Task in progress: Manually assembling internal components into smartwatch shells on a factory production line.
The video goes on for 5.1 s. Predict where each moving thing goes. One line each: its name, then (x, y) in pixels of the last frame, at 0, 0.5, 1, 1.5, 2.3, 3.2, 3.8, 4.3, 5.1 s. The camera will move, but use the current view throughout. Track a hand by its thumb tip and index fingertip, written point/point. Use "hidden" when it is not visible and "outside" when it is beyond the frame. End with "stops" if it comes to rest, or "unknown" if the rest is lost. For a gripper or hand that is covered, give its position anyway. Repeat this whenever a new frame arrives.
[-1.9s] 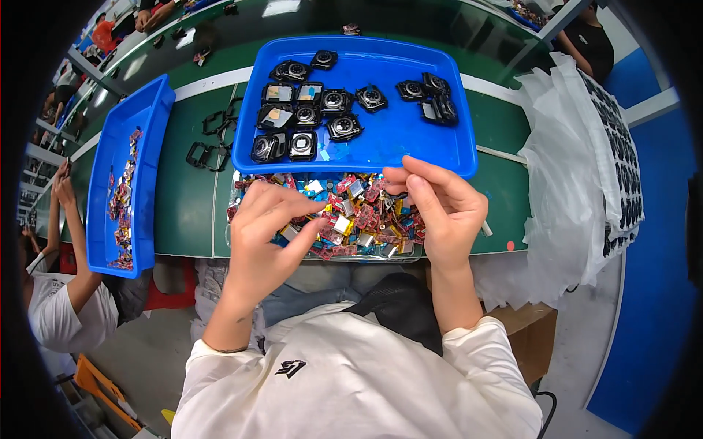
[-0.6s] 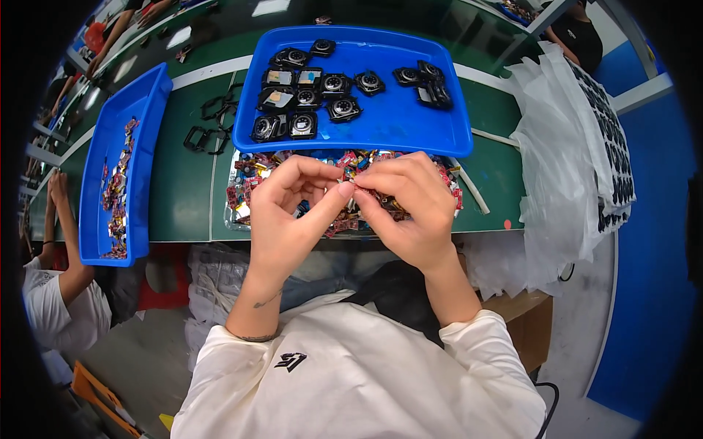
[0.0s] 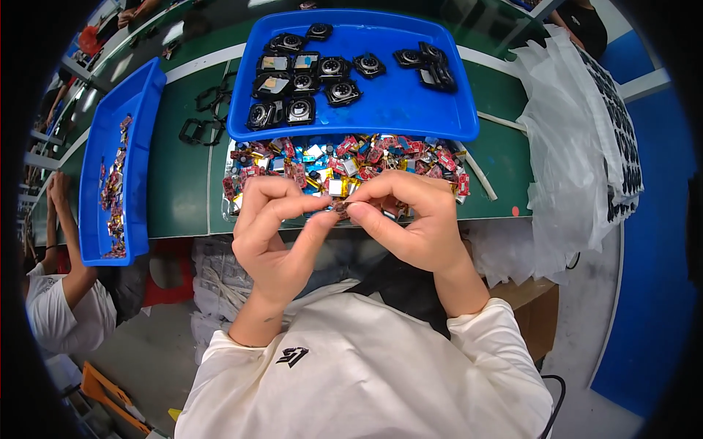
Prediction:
red circuit board with battery: (339, 206) (338, 220) (320, 224) (322, 221) (304, 190) (313, 180) (309, 176) (329, 173) (342, 178)
black smartwatch shell: (342, 92) (342, 92) (342, 92) (342, 92) (364, 83) (353, 160) (350, 164) (353, 164) (366, 167)
left hand: (337, 213)/(321, 195) (345, 225)/(338, 199) (343, 225)/(339, 218) (344, 224)/(344, 218) (303, 201)/(298, 194) (339, 172)/(338, 164) (335, 170)/(332, 165) (340, 180)/(338, 166) (338, 192)/(330, 180)
right hand: (356, 210)/(359, 204) (370, 207)/(367, 198) (373, 208)/(382, 191) (384, 177)/(390, 167) (380, 81)/(390, 90) (358, 166)/(353, 145) (353, 172)/(351, 153) (363, 158)/(356, 145) (362, 164)/(363, 143)

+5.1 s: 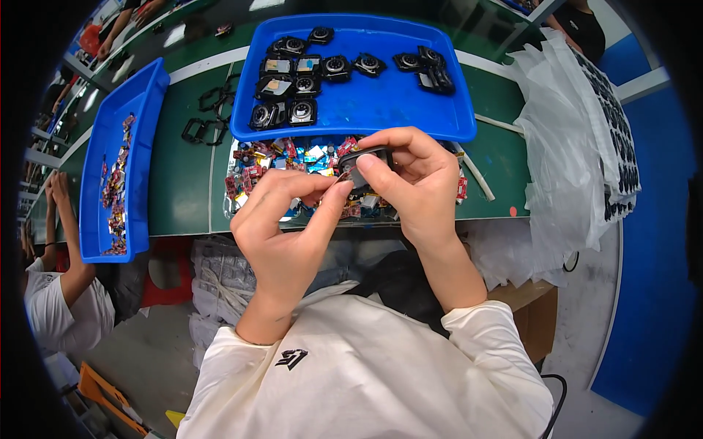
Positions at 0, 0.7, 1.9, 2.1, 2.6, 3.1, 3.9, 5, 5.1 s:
red circuit board with battery: (342, 178) (333, 187) (327, 11) (327, 11) (327, 11) (327, 11) hidden hidden hidden
black smartwatch shell: (366, 165) (352, 164) (318, 9) stops
red circuit board with battery: hidden hidden hidden (262, 168) (315, 168) (319, 187) (324, 202) (290, 192) (285, 189)
left hand: (338, 189)/(330, 176) (333, 171)/(323, 158) (299, 52)/(293, 52) (284, 163)/(282, 150) (305, 165)/(306, 156) (317, 191)/(306, 183) (329, 209)/(325, 201) (303, 196)/(298, 193) (294, 192)/(290, 188)
right hand: (362, 161)/(363, 140) (355, 173)/(355, 148) (418, 157)/(412, 166) (401, 168)/(400, 177) (331, 172)/(337, 164) (335, 188)/(341, 178) (343, 194)/(343, 184) (357, 174)/(350, 169) (363, 149)/(343, 137)

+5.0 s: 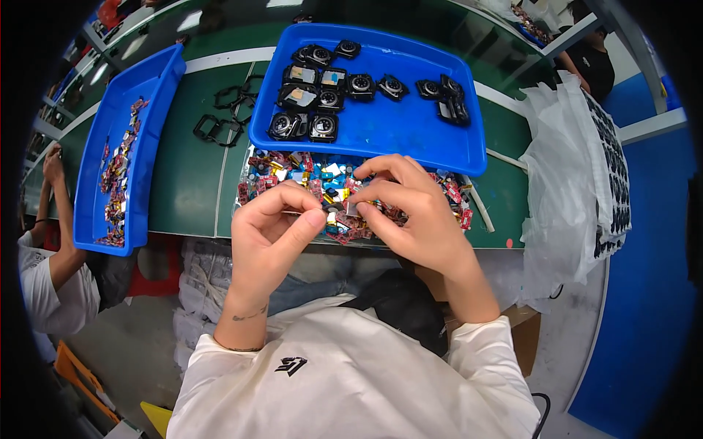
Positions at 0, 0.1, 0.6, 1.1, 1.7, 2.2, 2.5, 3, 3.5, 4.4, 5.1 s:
red circuit board with battery: (310, 212) (297, 209) (250, 232) (341, 214) (351, 216) (350, 213) (385, 215) (388, 226) (391, 221) (381, 28) (298, 19)
black smartwatch shell: (360, 86) (360, 86) (390, 84) (381, 193) (383, 199) (381, 197) (395, 204) (400, 205) (396, 205) (372, 25) (293, 20)
left hand: (322, 217)/(318, 213) (313, 212)/(310, 208) (317, 213)/(317, 213) (370, 192)/(369, 188) (369, 195)/(370, 190) (366, 196)/(366, 189) (371, 211)/(372, 194) (363, 222)/(362, 207) (367, 206)/(356, 195) (370, 23)/(351, 16) (302, 197)/(311, 176)
right hand: (372, 199)/(367, 193) (380, 175)/(364, 162) (391, 81)/(381, 65) (390, 190)/(380, 166) (382, 201)/(380, 173) (383, 199)/(381, 176) (402, 194)/(403, 178) (390, 201)/(399, 183) (386, 207)/(392, 191) (365, 204)/(379, 202) (408, 206)/(401, 213)

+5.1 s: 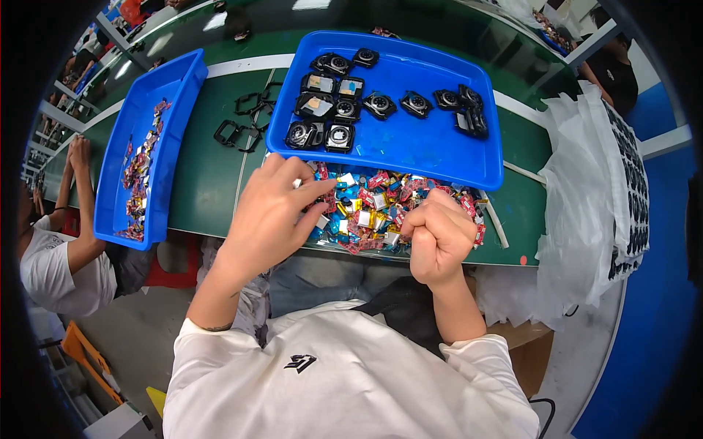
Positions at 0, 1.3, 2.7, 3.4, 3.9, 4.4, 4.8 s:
red circuit board with battery: hidden (358, 231) (347, 240) (330, 235) (338, 199) (335, 193) (352, 204)
black smartwatch shell: (416, 104) (416, 104) (416, 104) (441, 111) (382, 182) (378, 185) (393, 186)
left hand: (316, 206)/(325, 185) (345, 233)/(336, 220) (357, 248)/(356, 240) (356, 243)/(353, 236) (371, 190)/(372, 181) (364, 182)/(367, 177) (375, 193)/(377, 182)
right hand: (419, 219)/(411, 226) (371, 233)/(371, 223) (394, 222)/(394, 211) (442, 115)/(433, 85) (394, 183)/(396, 158) (384, 192)/(388, 168) (402, 183)/(410, 166)

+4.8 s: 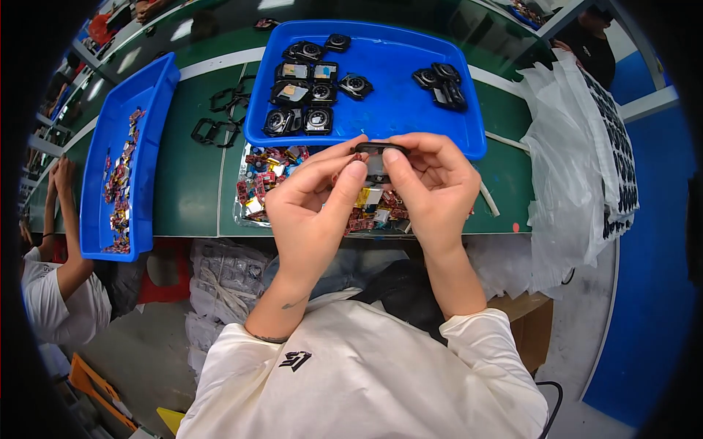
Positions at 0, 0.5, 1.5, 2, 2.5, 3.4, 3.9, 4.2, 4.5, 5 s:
red circuit board with battery: (338, 182) (367, 172) (393, 13) (384, 17) stops
black smartwatch shell: (379, 160) (387, 165) (385, 6) (375, 17) stops
red circuit board with battery: hidden hidden hidden hidden hidden (364, 154) (376, 170) (377, 177) (376, 173) (355, 149)
left hand: (361, 169)/(362, 158) (360, 187)/(359, 179) (386, 4)/(368, 6) (383, 11)/(363, 10) (370, 194)/(385, 180) (347, 162)/(335, 133) (364, 177)/(359, 171) (365, 181)/(359, 177) (365, 181)/(361, 178) (346, 168)/(353, 143)
right hand: (388, 157)/(394, 139) (382, 165)/(386, 143) (389, 164)/(395, 145) (453, 164)/(430, 166) (436, 173)/(422, 177) (389, 150)/(390, 141) (396, 143)/(386, 143) (392, 144)/(391, 141) (386, 154)/(383, 152) (364, 182)/(378, 162)

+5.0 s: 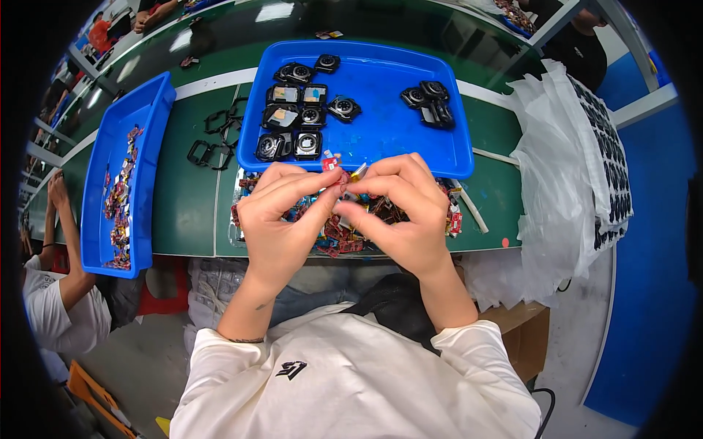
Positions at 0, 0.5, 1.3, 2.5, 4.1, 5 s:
red circuit board with battery: (341, 176) (330, 218) (324, 226) (302, 225) (307, 217) (339, 210)
black smartwatch shell: (344, 109) (344, 109) (344, 109) (388, 149) (349, 206) (358, 204)
left hand: (333, 193)/(338, 170) (338, 225)/(338, 211) (339, 224)/(342, 221) (328, 222)/(327, 215) (327, 209)/(327, 204) (335, 225)/(327, 218)
right hand: (350, 206)/(362, 187) (358, 207)/(355, 199) (357, 209)/(362, 198) (383, 137)/(388, 115) (345, 210)/(334, 191) (368, 192)/(354, 179)

